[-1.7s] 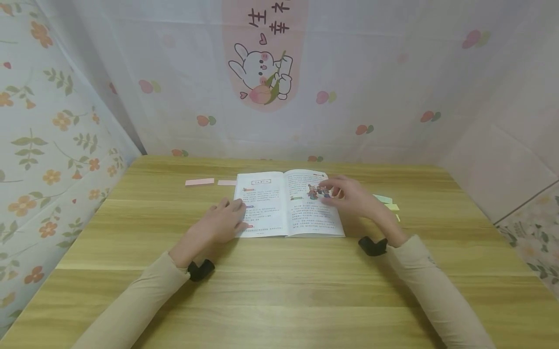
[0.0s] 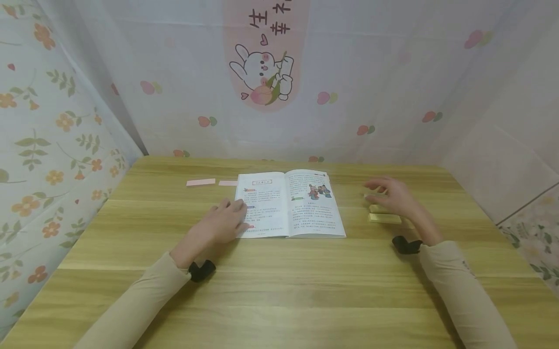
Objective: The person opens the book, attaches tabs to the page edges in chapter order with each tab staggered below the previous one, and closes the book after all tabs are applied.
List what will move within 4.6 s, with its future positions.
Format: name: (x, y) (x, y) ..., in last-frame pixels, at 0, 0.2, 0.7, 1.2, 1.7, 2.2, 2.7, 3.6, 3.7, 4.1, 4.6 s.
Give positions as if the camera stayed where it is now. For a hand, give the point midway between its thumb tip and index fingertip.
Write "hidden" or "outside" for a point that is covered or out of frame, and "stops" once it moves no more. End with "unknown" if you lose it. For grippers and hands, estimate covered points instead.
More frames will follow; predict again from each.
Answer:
green sticky tab pad: (376, 197) (376, 197) (376, 197) (379, 197) (380, 197) (380, 194) (379, 185) (363, 177) (360, 177) (350, 179) (338, 184)
left hand: (250, 217) (250, 216) (250, 216) (250, 217) (250, 217) (250, 221) (255, 206) (268, 192) (270, 191) (279, 191) (291, 190)
right hand: (369, 191) (372, 192) (377, 195) (383, 199) (383, 200) (383, 196) (384, 188) (370, 181) (368, 182) (357, 183) (344, 187)

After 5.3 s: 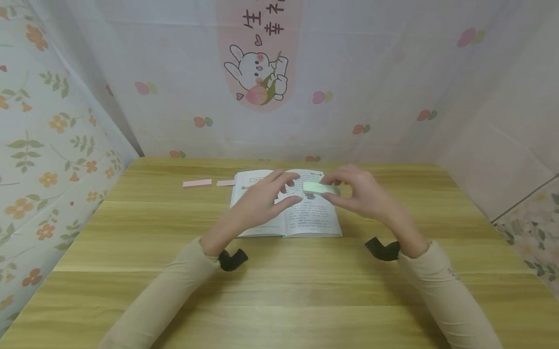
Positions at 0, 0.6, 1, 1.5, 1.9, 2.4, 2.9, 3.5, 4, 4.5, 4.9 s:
green sticky tab pad: (321, 188) (313, 189) (312, 189) (312, 189) (309, 190) (305, 189) (291, 186) (270, 186) (251, 188) (236, 186) (223, 185)
left hand: (303, 190) (309, 192) (308, 192) (307, 193) (305, 193) (299, 190) (285, 185) (262, 186) (244, 189) (228, 187) (216, 186)

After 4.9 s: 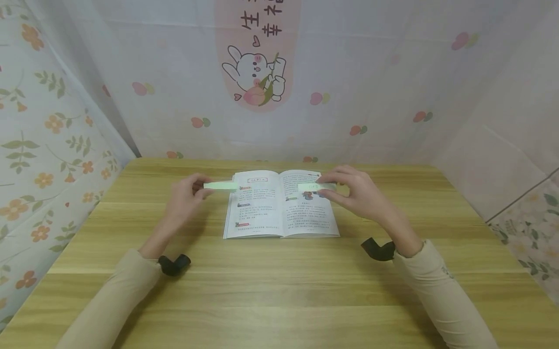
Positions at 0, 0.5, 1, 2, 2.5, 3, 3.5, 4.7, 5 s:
green sticky tab pad: (221, 185) (208, 188) (197, 191) (191, 195) stops
single green sticky tab: (317, 187) (316, 188) (316, 188) (315, 189) (315, 189) (317, 187) (321, 182) (325, 175) (325, 174)
left hand: (214, 187) (201, 189) (191, 193) (185, 199) (183, 200) (187, 186) (202, 178) (247, 182) (258, 184)
right hand: (323, 190) (322, 191) (322, 191) (321, 193) (321, 193) (323, 190) (327, 184) (330, 179) (330, 177)

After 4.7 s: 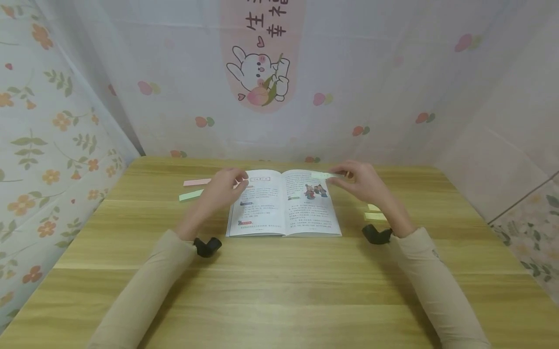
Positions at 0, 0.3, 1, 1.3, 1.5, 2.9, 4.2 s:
single green sticky tab: (328, 174) (328, 174) (328, 172) (328, 172) (329, 174) (334, 189) (336, 191)
left hand: (250, 181) (261, 183) (285, 196) (292, 201) (296, 202) (314, 203) (325, 199)
right hand: (333, 178) (332, 177) (331, 175) (332, 174) (334, 175) (341, 189) (341, 191)

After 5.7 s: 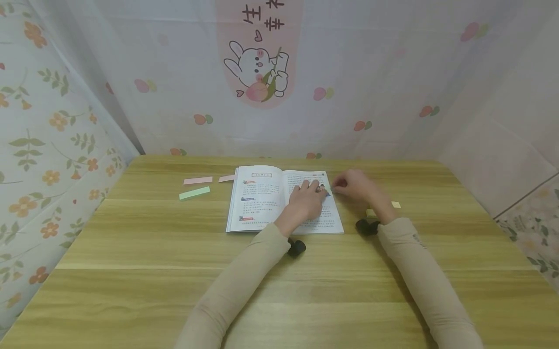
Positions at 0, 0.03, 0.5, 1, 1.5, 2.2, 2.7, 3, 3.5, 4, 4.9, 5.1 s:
left hand: (327, 196) (327, 196) (327, 196) (328, 197) (328, 197) (328, 199) (328, 200) (327, 200) (324, 198) (315, 198) (292, 204) (286, 206)
right hand: (337, 188) (337, 189) (337, 190) (332, 189) (333, 192) (333, 194) (332, 192) (332, 193) (327, 188) (325, 189) (324, 202) (325, 208)

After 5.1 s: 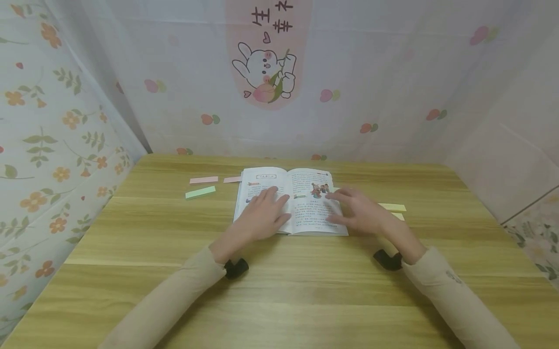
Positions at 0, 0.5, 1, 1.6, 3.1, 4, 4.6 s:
left hand: (291, 207) (278, 211) (270, 216) stops
right hand: (330, 210) (335, 220) (339, 223) (338, 224) (328, 228) (333, 224) (335, 217)

